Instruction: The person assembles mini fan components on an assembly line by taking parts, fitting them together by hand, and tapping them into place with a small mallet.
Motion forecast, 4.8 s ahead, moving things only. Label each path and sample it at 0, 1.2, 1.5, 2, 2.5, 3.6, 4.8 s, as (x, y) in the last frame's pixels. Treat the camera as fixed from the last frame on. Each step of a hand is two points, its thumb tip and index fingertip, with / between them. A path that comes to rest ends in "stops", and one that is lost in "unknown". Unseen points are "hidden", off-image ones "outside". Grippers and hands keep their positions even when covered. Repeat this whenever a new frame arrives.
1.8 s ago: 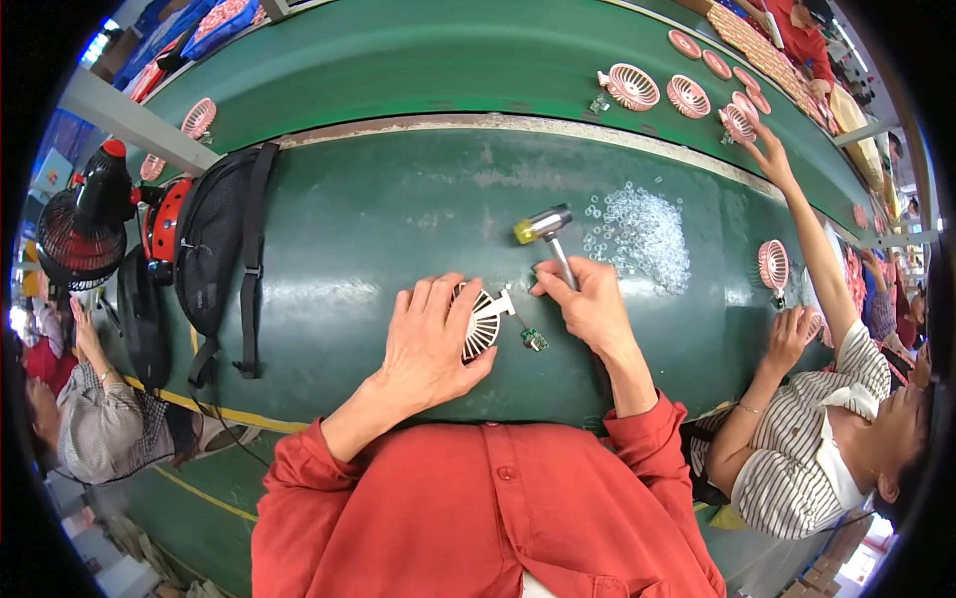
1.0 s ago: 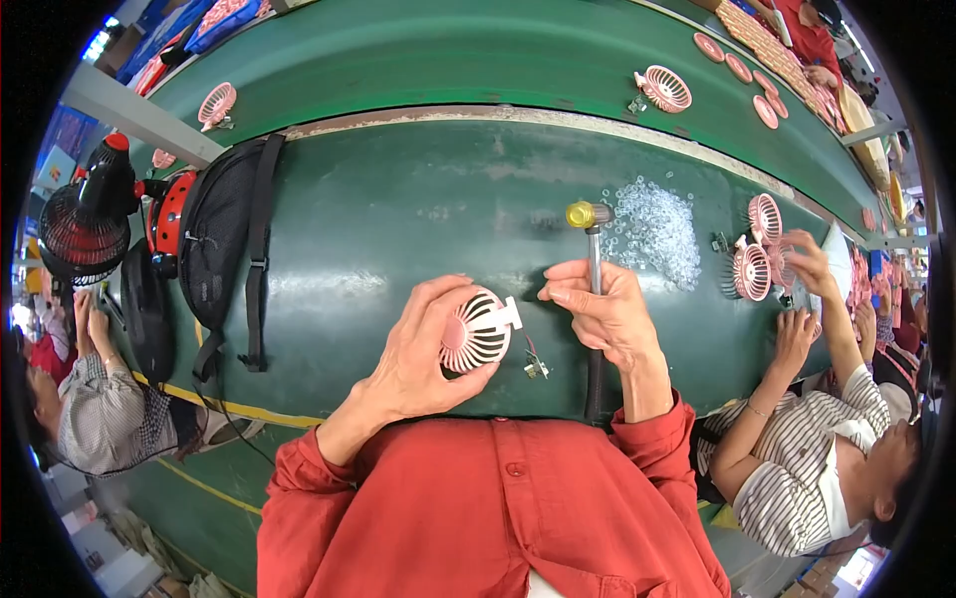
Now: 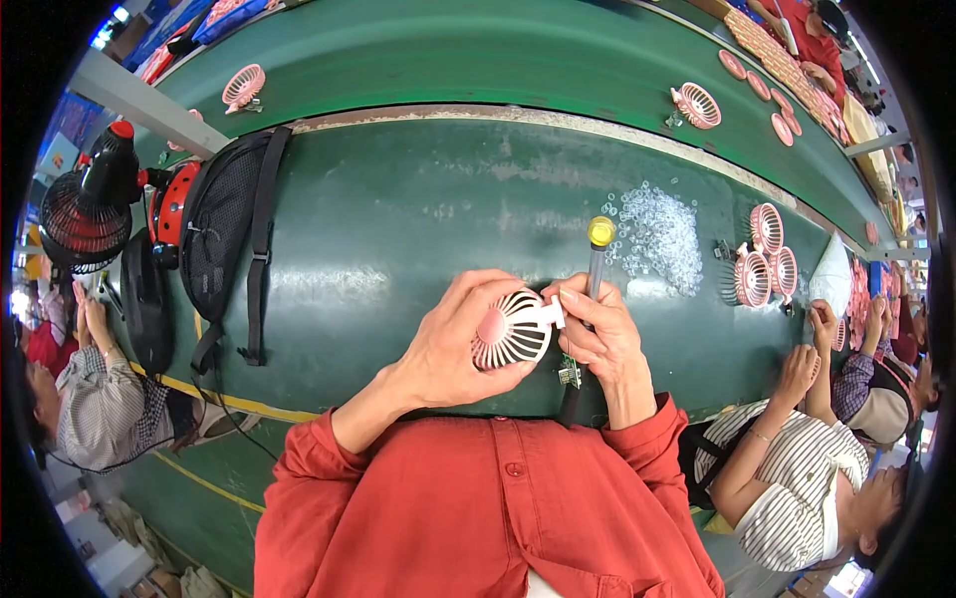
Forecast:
small mallet with yellow and black head: (592, 292) (591, 306) (620, 294) (669, 327) (672, 320) (449, 282) (522, 208)
pink mini fan housing with wired circuit board: (509, 329) (518, 317) (523, 320) (583, 28) stops
left hand: (521, 359)/(521, 286) (528, 351)/(504, 270) (534, 310)/(520, 274) (457, 164)/(456, 141) (460, 161)/(460, 141) (467, 168)/(459, 130) (474, 189)/(464, 141)
right hand: (567, 289)/(546, 296) (557, 315)/(556, 311) (589, 293)/(595, 305) (666, 291)/(632, 294) (657, 278)/(631, 279) (448, 297)/(429, 259) (501, 241)/(498, 197)

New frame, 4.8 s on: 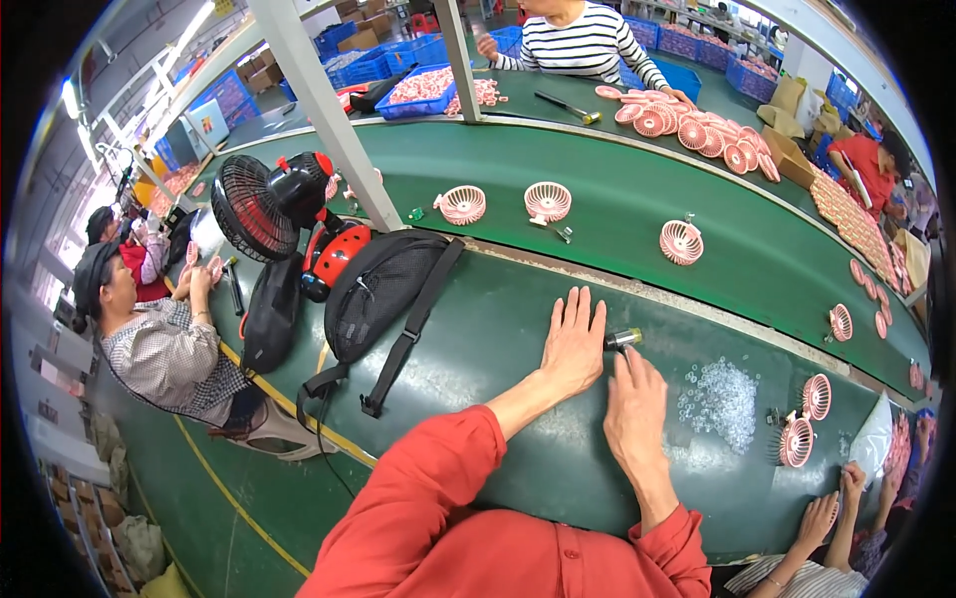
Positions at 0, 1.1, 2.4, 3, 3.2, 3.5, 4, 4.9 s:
small mallet with yellow and black head: (629, 366) (627, 389) (627, 389) (627, 389) (627, 389) (627, 383) (657, 372) (636, 378)
pink mini fan housing with wired circuit board: (462, 203) (462, 203) (462, 203) (462, 203) (462, 203) (462, 203) (546, 221) (538, 344)
left hand: (592, 343)/(594, 303) (579, 342)/(584, 306) (604, 339)/(598, 299) (595, 341)/(593, 305) (586, 338)/(588, 304) (540, 272)/(546, 254) (516, 246)/(516, 234) (538, 418)/(532, 416)
right hand: (608, 388)/(614, 355) (466, 410)/(480, 413) (471, 392)/(499, 406) (469, 398)/(496, 410) (499, 387)/(503, 375) (621, 380)/(637, 363) (653, 372)/(655, 372) (615, 370)/(613, 380)

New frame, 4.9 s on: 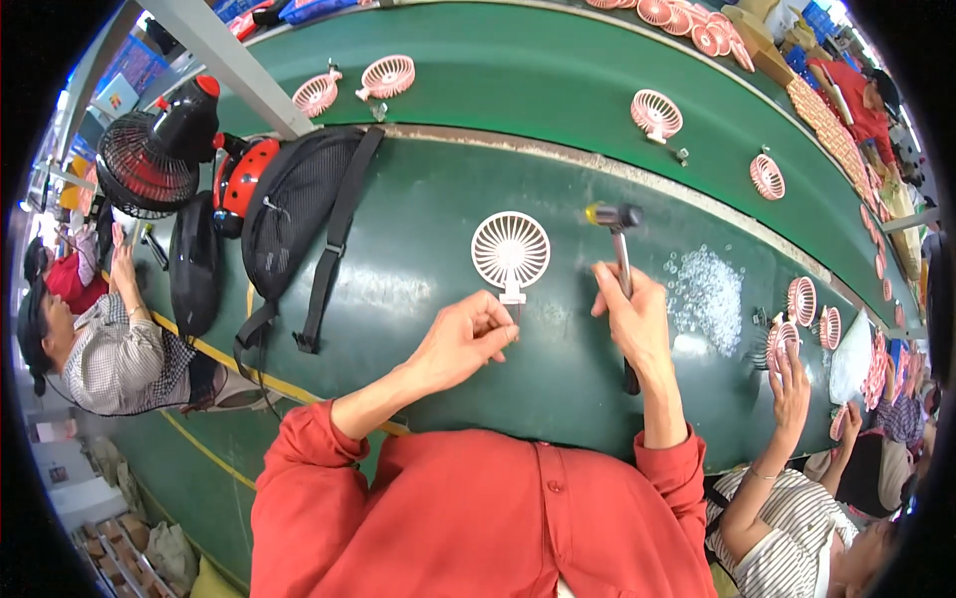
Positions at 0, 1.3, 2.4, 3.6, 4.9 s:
small mallet with yellow and black head: (624, 278) (626, 317) (564, 377) (617, 383) (561, 365)
pink mini fan housing with wired circuit board: (509, 250) (575, 268) (586, 274) (590, 280) (610, 299)
left hand: (512, 329)/(504, 327) (555, 296)/(565, 295) (571, 334)/(559, 291) (551, 330)/(521, 266) (567, 325)/(551, 291)
right hand: (600, 269)/(596, 279) (588, 320)/(589, 308) (581, 381)/(582, 339) (591, 367)/(593, 345) (579, 362)/(578, 338)

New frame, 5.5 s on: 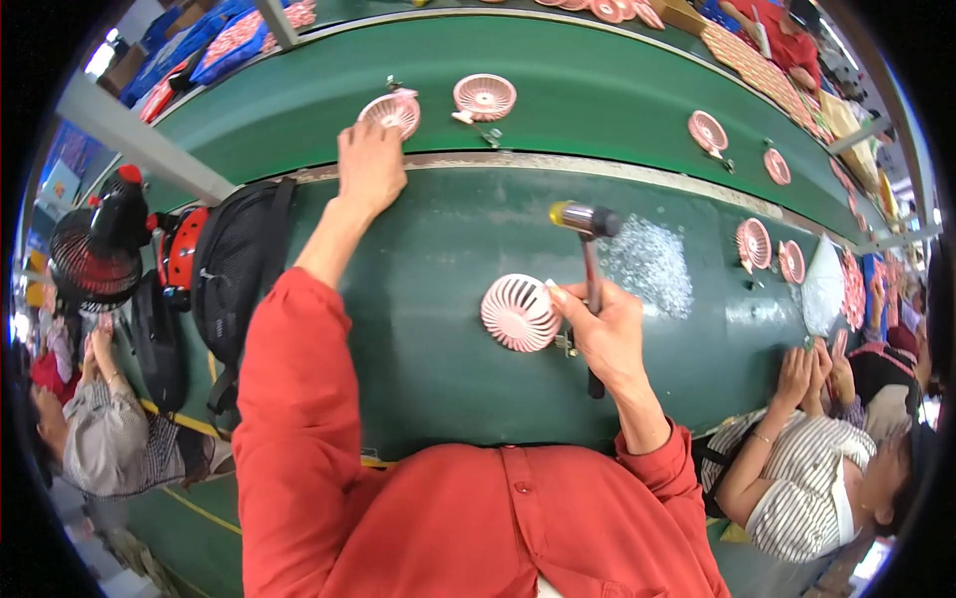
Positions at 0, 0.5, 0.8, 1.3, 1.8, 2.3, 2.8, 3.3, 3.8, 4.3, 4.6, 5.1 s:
small mallet with yellow and black head: (592, 281) (558, 307) (616, 316) (635, 306) (616, 298) (605, 315) (608, 316) (589, 338) (599, 326) (602, 327) (620, 316) (545, 332)
pink mini fan housing with wired circuit board: (520, 312) (511, 340) (504, 339) (500, 347) (501, 348) (530, 360) (532, 359) (523, 360) (522, 350) (530, 351) (503, 225) (536, 137)
pink mini fan housing with wired circuit board: (390, 117) (418, 318) (418, 318) (418, 318) (418, 318) (418, 318) (418, 318) (418, 318) (418, 318) (418, 318) (418, 318) (456, 350)
left hand: (396, 151)/(396, 134) (496, 384)/(511, 354) (500, 384)/(518, 363) (499, 390)/(515, 365) (520, 380)/(504, 316) (527, 392)/(533, 324) (533, 392)/(534, 317) (526, 388)/(525, 316) (526, 378)/(520, 308) (534, 363)/(510, 295) (496, 244)/(481, 211) (465, 336)/(446, 299)
right hand: (556, 292)/(558, 300) (546, 324)/(560, 330) (611, 344)/(612, 313) (619, 306)/(623, 311) (606, 304)/(614, 305) (586, 320)/(571, 327) (581, 322)/(562, 329) (563, 345)/(565, 329) (563, 342)/(567, 330) (571, 338)/(570, 333) (595, 314)/(597, 303) (521, 348)/(523, 340)

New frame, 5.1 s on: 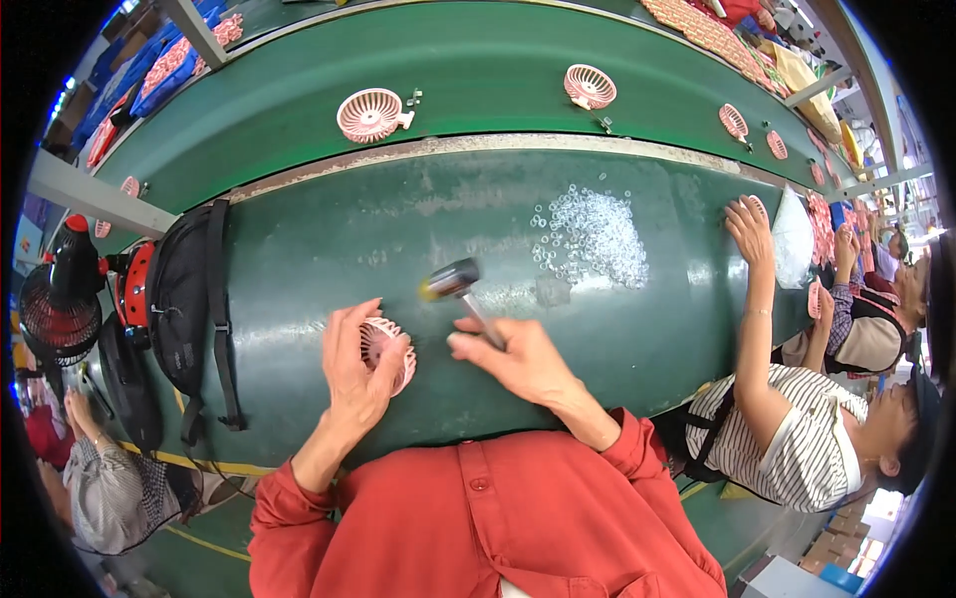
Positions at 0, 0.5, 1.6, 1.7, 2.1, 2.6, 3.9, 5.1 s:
small mallet with yellow and black head: (482, 321) (541, 280) (498, 340) (504, 334) (493, 355) (483, 371) (492, 339) (527, 283)
pink mini fan housing with wired circuit board: (382, 356) (472, 312) (439, 280) (441, 282) (442, 282) (432, 284) (424, 282) (435, 344)
left hand: (402, 338)/(376, 303) (429, 320)/(424, 296) (429, 314)/(440, 307) (436, 317)/(441, 313) (434, 328)/(445, 311) (454, 343)/(424, 294) (425, 328)/(401, 286) (467, 387)/(457, 341)
right hand: (458, 342)/(463, 333) (507, 291)/(503, 291) (480, 360)/(473, 350) (481, 366)/(470, 355) (482, 377)/(472, 362) (485, 374)/(469, 342) (461, 363)/(471, 322) (483, 310)/(486, 314)

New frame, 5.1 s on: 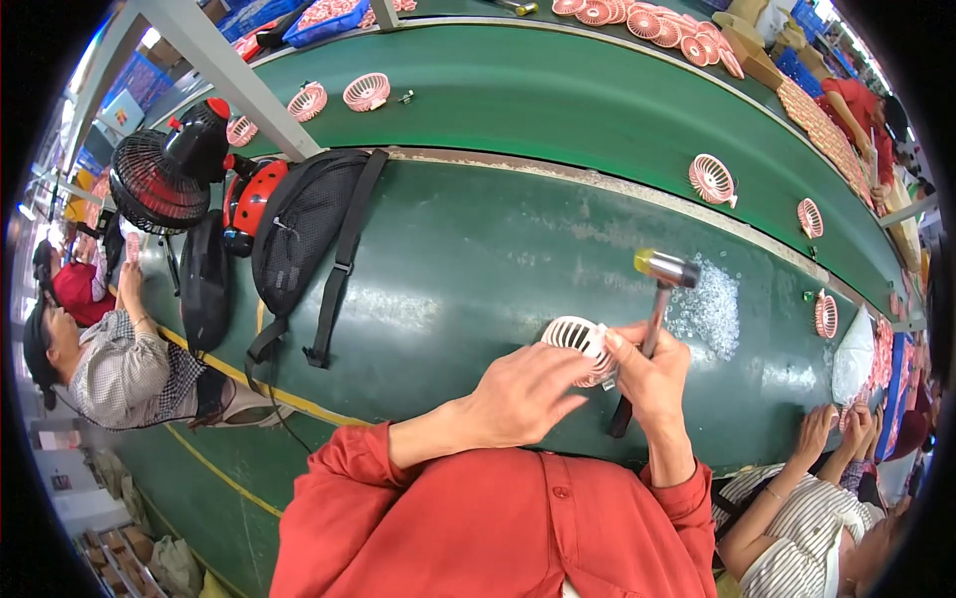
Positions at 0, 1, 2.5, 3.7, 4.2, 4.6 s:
small mallet with yellow and black head: (653, 326) (668, 333) (643, 344) (641, 349) (661, 345) (721, 386)
pink mini fan housing with wired circuit board: (577, 350) (560, 346) (573, 367) (566, 355) (583, 366) (590, 133)
left hand: (574, 398)/(588, 354) (557, 382)/(578, 363) (579, 398)/(594, 327) (579, 384)/(574, 311) (591, 351)/(584, 326) (558, 172)/(554, 141)
right hand: (610, 336)/(609, 341) (659, 339)/(660, 347) (627, 338)/(609, 348) (607, 364)/(604, 361) (631, 347)/(628, 346) (697, 358)/(683, 360)

